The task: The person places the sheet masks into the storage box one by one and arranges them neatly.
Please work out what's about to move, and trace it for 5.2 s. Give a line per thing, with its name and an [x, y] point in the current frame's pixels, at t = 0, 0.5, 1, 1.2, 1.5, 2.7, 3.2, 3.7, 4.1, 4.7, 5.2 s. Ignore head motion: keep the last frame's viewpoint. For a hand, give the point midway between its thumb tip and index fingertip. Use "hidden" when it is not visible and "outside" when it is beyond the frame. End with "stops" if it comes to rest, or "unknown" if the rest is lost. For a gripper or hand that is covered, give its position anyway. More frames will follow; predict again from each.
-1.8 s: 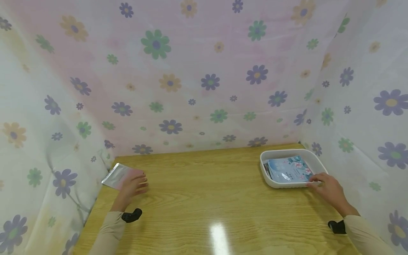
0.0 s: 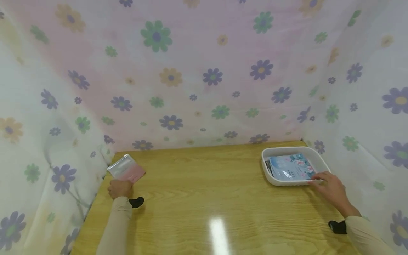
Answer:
pink and silver sheet mask packet: [127, 170] [135, 169] [132, 173] [132, 171] [138, 165] [172, 155] [186, 152] [204, 154] [216, 155] [236, 153] [251, 153]
left hand: [125, 184] [124, 186] [121, 182] [121, 179] [126, 173] [159, 162] [172, 159] [188, 157] [200, 157] [221, 153] [236, 152]

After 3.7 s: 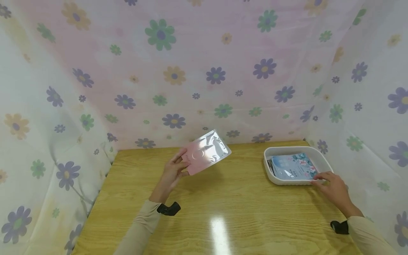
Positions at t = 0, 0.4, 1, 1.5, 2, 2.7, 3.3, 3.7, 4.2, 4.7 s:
pink and silver sheet mask packet: [206, 152] [218, 153] [238, 152] [253, 152] [265, 153] [274, 156] [286, 159] [293, 160] [298, 163] [295, 165]
left hand: [191, 156] [203, 155] [223, 152] [239, 151] [251, 151] [262, 152] [276, 154] [285, 156] [288, 161] [284, 162]

